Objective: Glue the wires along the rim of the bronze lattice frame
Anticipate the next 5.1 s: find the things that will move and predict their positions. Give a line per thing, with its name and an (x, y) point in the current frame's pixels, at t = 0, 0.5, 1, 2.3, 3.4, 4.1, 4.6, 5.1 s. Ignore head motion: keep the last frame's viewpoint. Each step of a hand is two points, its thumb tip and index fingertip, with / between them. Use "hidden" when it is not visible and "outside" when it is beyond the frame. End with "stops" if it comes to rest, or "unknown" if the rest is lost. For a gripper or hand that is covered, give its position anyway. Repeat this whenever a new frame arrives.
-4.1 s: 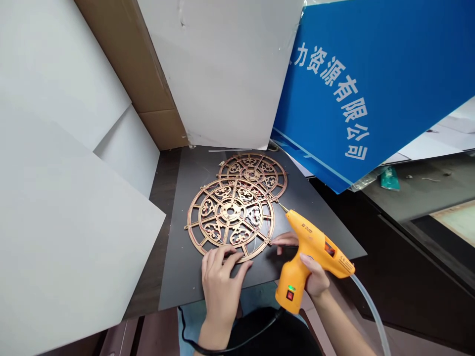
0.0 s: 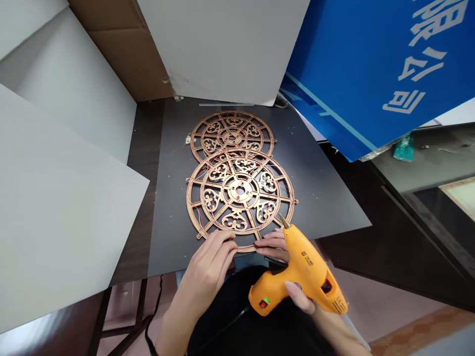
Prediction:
orange hot glue gun: hidden hidden (304, 264) (304, 242) hidden (309, 246) (297, 248) (282, 257)
round bronze lattice frame with wires: (240, 194) (241, 195) (242, 190) (241, 181) stops
left hand: (232, 252)/(241, 250) (239, 250)/(247, 248) (244, 241)/(248, 241) (257, 226)/(257, 225) (249, 231)/(255, 228) (245, 237)/(259, 230) (243, 238)/(254, 228) (239, 235)/(250, 224)

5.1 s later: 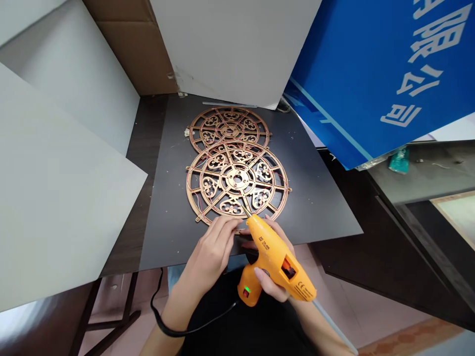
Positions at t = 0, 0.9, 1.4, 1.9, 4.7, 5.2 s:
orange hot glue gun: (273, 258) (275, 254) (272, 255) (275, 255) hidden (260, 261)
left hand: (233, 234)/(244, 223) (221, 232)/(229, 228) (216, 247)/(224, 231) (219, 232)/(224, 231) (220, 235)/(223, 235) (219, 235)/(222, 234)
right hand: (255, 274)/(245, 252) (255, 271)/(244, 250) (253, 271)/(242, 250) (253, 273)/(242, 240) unknown

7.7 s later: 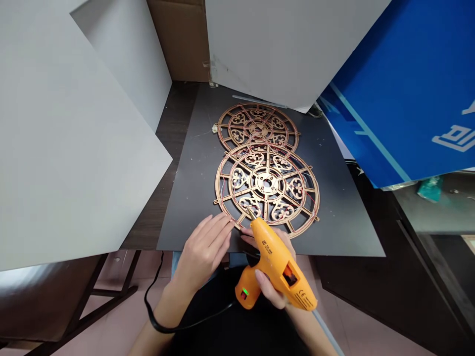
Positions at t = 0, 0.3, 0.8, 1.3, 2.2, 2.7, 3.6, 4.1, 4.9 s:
orange hot glue gun: hidden (274, 247) (273, 218) (277, 208) (262, 196) stops
round bronze lattice frame with wires: (267, 186) (266, 180) (261, 171) stops
left hand: (226, 237)/(237, 224) (230, 237)/(240, 221) (234, 234)/(240, 215) (236, 236)/(242, 214) (236, 234)/(238, 216) (235, 235)/(238, 214) stops

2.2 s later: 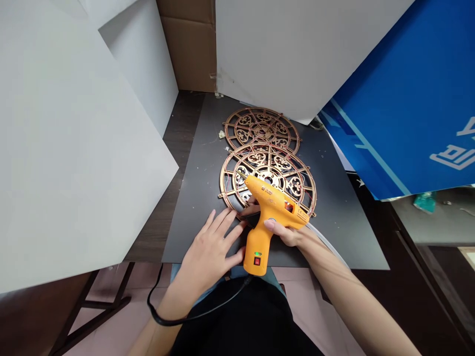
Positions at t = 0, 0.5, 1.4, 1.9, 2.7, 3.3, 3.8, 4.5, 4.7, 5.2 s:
orange hot glue gun: (272, 208) (273, 209) (273, 209) (274, 210) (273, 209) (273, 210) (273, 210) (291, 199) (313, 198) (324, 196)
right hand: (262, 223)/(247, 214) (264, 225)/(245, 217) (266, 228)/(248, 220) (264, 229)/(246, 216) (264, 228)/(245, 216) (264, 228)/(244, 218) (263, 229)/(245, 217) (284, 212)/(257, 205) (310, 211)/(275, 214) (327, 209)/(287, 219)

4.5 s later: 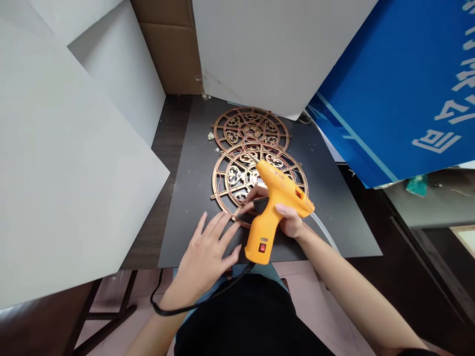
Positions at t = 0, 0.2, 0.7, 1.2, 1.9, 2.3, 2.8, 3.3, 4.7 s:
orange hot glue gun: (278, 196) (298, 193) (308, 190) (287, 192) (267, 200) (257, 203) (258, 203) (254, 206) (259, 201)
right hand: (272, 208)/(247, 204) (295, 206)/(263, 212) (312, 203)/(275, 216) (284, 206)/(263, 210) unknown

